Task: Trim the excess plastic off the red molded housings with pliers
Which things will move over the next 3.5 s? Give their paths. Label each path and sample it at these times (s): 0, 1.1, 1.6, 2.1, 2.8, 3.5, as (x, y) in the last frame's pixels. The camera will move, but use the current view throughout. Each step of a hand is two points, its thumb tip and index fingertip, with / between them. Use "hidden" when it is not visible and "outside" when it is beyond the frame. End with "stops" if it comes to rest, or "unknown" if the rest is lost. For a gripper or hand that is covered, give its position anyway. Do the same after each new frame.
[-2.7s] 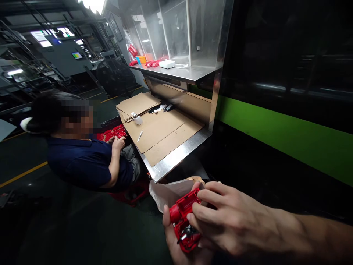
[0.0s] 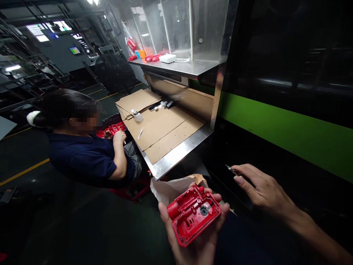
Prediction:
red molded plastic housing: (194, 215) (206, 231) (209, 225) (212, 219) (200, 228) (189, 220)
cutting pliers with pale handles: (235, 172) (232, 183) (233, 183) (236, 184) (229, 188) (221, 185)
left hand: (163, 203)/(196, 186) (164, 223)/(205, 192) unknown
right hand: (236, 177)/(230, 170) (233, 188)/(225, 179) (234, 186)/(225, 178) (235, 188)/(226, 180) (230, 192)/(222, 184) (223, 190)/(215, 183)

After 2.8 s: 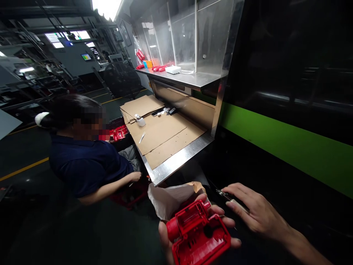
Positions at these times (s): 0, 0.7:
red molded plastic housing: (199, 235) (187, 227)
cutting pliers with pale handles: (228, 197) (220, 193)
left hand: (162, 219)/(204, 197) (155, 211)/(194, 192)
right hand: (229, 202)/(221, 193) (222, 199)/(215, 191)

